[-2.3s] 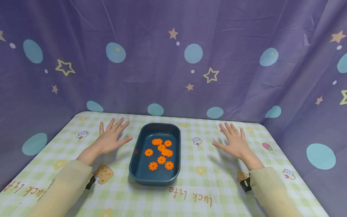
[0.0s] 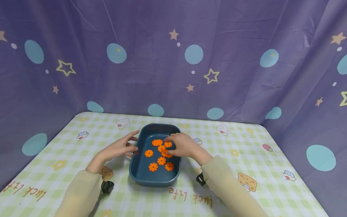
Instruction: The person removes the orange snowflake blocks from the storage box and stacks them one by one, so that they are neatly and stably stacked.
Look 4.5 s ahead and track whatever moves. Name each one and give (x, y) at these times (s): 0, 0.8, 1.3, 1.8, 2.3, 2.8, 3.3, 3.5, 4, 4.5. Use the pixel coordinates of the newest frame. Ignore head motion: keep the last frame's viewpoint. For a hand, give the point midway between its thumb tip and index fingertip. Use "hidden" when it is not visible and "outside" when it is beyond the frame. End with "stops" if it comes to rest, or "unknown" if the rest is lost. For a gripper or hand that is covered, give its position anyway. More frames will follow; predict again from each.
orange snowflake block: (165, 154) (165, 154) (165, 154) (164, 153) (164, 149) (167, 146) (171, 141) (175, 139) (182, 139) (190, 140)
right hand: (159, 147) (155, 155) (156, 156) (156, 156) (154, 153) (156, 149) (161, 144) (166, 142) (173, 140) (181, 142)

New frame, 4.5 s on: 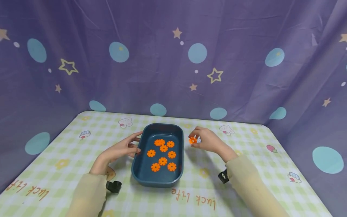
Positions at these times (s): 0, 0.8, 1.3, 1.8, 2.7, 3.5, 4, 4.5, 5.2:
orange snowflake block: (193, 140) (204, 149) (206, 154) stops
right hand: (184, 142) (196, 150) (197, 156) (197, 156) (197, 156) (181, 143) (168, 149) (164, 157) (162, 166)

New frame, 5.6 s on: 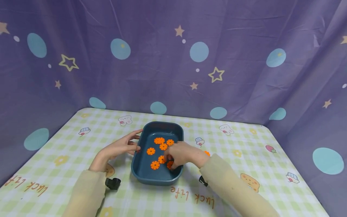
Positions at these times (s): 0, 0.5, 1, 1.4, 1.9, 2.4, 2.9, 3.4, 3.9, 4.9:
orange snowflake block: (170, 165) (169, 165) (168, 162) (167, 159) (169, 155) (172, 152) (176, 149) (182, 147) (191, 147) (204, 151)
right hand: (162, 166) (164, 166) (162, 165) (160, 163) (161, 158) (164, 154) (167, 152) (173, 149) (183, 149) (196, 152)

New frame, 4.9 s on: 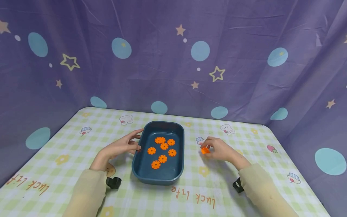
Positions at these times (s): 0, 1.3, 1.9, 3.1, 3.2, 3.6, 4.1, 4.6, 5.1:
right hand: (196, 152) (198, 155) (197, 155) (191, 146) (190, 145) (184, 143) (171, 143) (161, 150) (155, 157)

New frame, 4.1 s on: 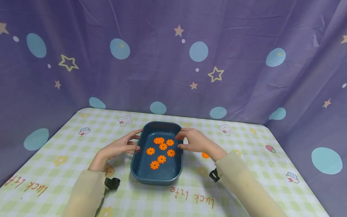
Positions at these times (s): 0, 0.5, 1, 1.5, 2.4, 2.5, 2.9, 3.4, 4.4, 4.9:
orange snowflake block: (162, 159) (162, 159) (162, 159) (162, 159) (162, 160) (162, 159) (162, 159) (162, 155) (176, 148) (182, 144)
right hand: (170, 144) (160, 150) (154, 157) (153, 161) (156, 161) (156, 161) (156, 161) (155, 158) (168, 150) (174, 145)

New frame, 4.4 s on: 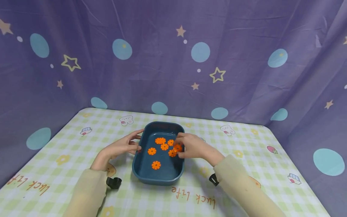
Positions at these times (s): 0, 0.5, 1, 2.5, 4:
orange snowflake block: (178, 148) (184, 144) (193, 144) (207, 153) (207, 154)
right hand: (170, 150) (176, 145) (186, 146) (199, 155) (199, 156)

